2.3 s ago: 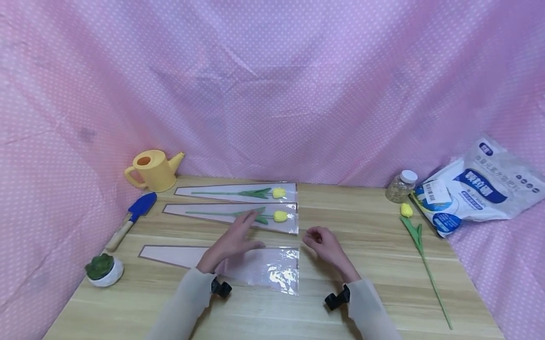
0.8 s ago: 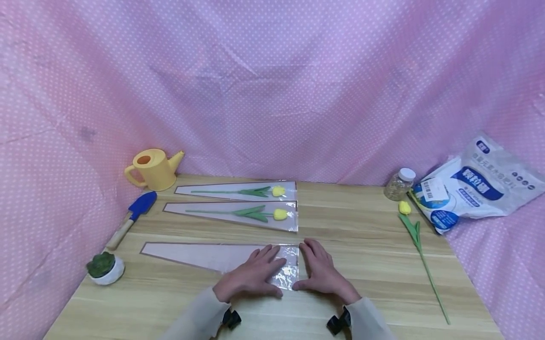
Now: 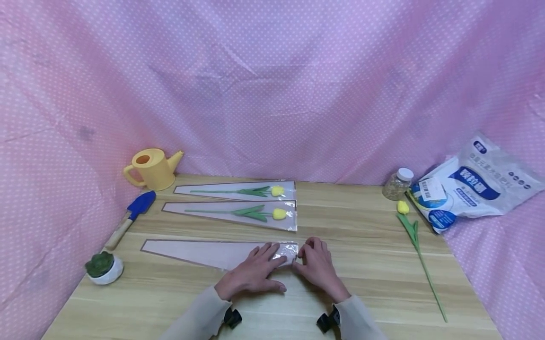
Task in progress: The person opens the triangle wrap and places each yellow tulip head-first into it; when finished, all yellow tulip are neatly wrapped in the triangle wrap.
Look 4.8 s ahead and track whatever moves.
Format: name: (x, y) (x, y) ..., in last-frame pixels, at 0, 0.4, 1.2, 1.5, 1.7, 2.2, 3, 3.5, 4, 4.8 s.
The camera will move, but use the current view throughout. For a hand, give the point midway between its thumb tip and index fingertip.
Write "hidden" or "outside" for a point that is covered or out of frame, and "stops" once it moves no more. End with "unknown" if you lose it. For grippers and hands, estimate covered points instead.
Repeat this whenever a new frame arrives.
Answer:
right hand: (293, 264) (293, 263) (290, 266) (291, 265) (291, 263) (290, 265) (285, 257) (293, 241) stops

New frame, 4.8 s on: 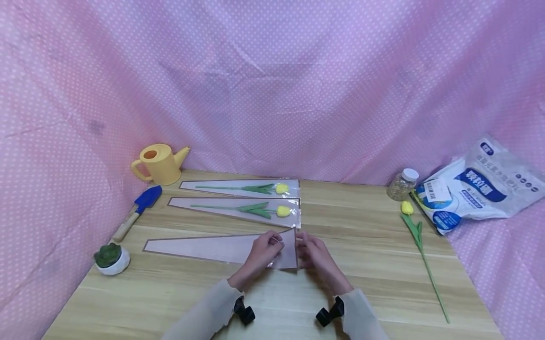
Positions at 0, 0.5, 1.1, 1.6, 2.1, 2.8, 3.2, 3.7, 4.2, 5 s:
right hand: (297, 236) (294, 234) (292, 238) (288, 239) (284, 239) (287, 239) (291, 251) (295, 255) (296, 255) (298, 243)

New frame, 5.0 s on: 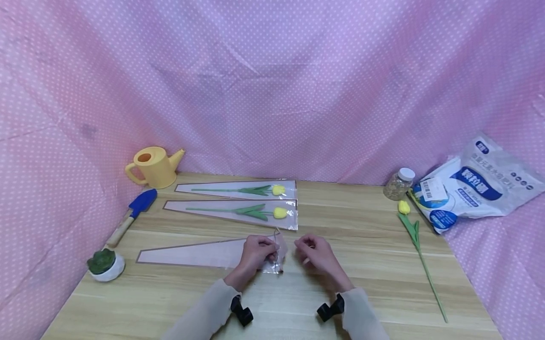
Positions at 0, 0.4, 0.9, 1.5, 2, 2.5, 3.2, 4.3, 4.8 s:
yellow tulip with green stem: (419, 250) (419, 250) (419, 250) (419, 250) (418, 248) (418, 247) (416, 241) (396, 233) (388, 227)
right hand: (295, 245) (338, 231) (402, 235) (433, 252) (425, 265) (426, 266) (423, 260) (397, 249) (386, 242)

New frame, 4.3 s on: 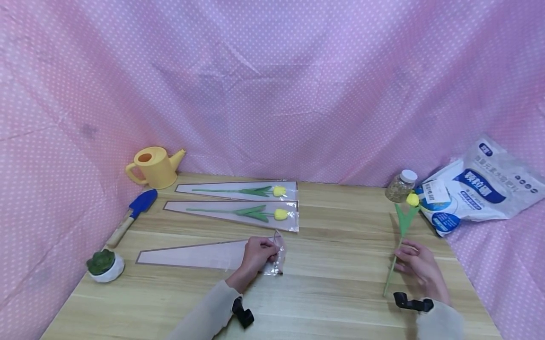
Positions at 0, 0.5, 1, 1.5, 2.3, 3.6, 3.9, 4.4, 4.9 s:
yellow tulip with green stem: (401, 239) (393, 234) (388, 233) (388, 233) (384, 235) (356, 239) (351, 238) stops
right hand: (399, 252) (388, 244) (380, 242) (379, 238) (371, 237) (340, 239) (333, 238) stops

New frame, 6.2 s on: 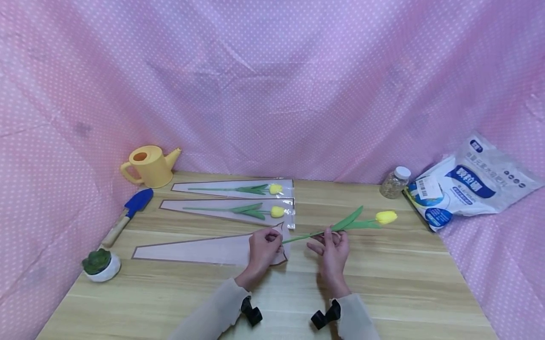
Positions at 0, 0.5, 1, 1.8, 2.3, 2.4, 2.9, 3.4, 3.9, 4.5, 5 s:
yellow tulip with green stem: (329, 230) (321, 233) (309, 234) (300, 235) (293, 236) (291, 237) (287, 238) (285, 238) (287, 238) (284, 239) (281, 241)
right hand: (328, 229) (330, 227) (322, 228) (316, 231) (313, 233) (310, 235) (313, 234) (310, 236) (314, 234) (309, 235) (306, 237)

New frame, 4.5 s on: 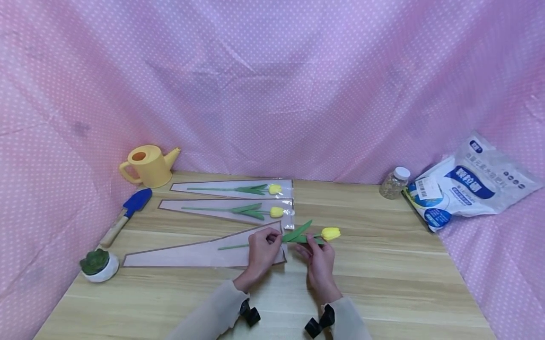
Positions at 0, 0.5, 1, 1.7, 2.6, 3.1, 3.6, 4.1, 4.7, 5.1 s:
clear pink triangular flower wrap: (220, 253) (219, 253) (219, 253) (221, 252) (227, 249) (230, 248) (237, 245) stops
yellow tulip with green stem: (283, 240) (280, 242) (276, 244) (270, 245) (267, 245) (272, 243) (275, 241) (278, 240) (272, 237) (270, 237)
left hand: (280, 238) (279, 237) (279, 237) (281, 236) (286, 232) (269, 227) (255, 245) (252, 242) stops
right hand: (308, 236) (305, 237) (300, 238) (298, 239) (297, 241) (302, 239) (308, 238) (311, 237) (322, 229) (320, 230)

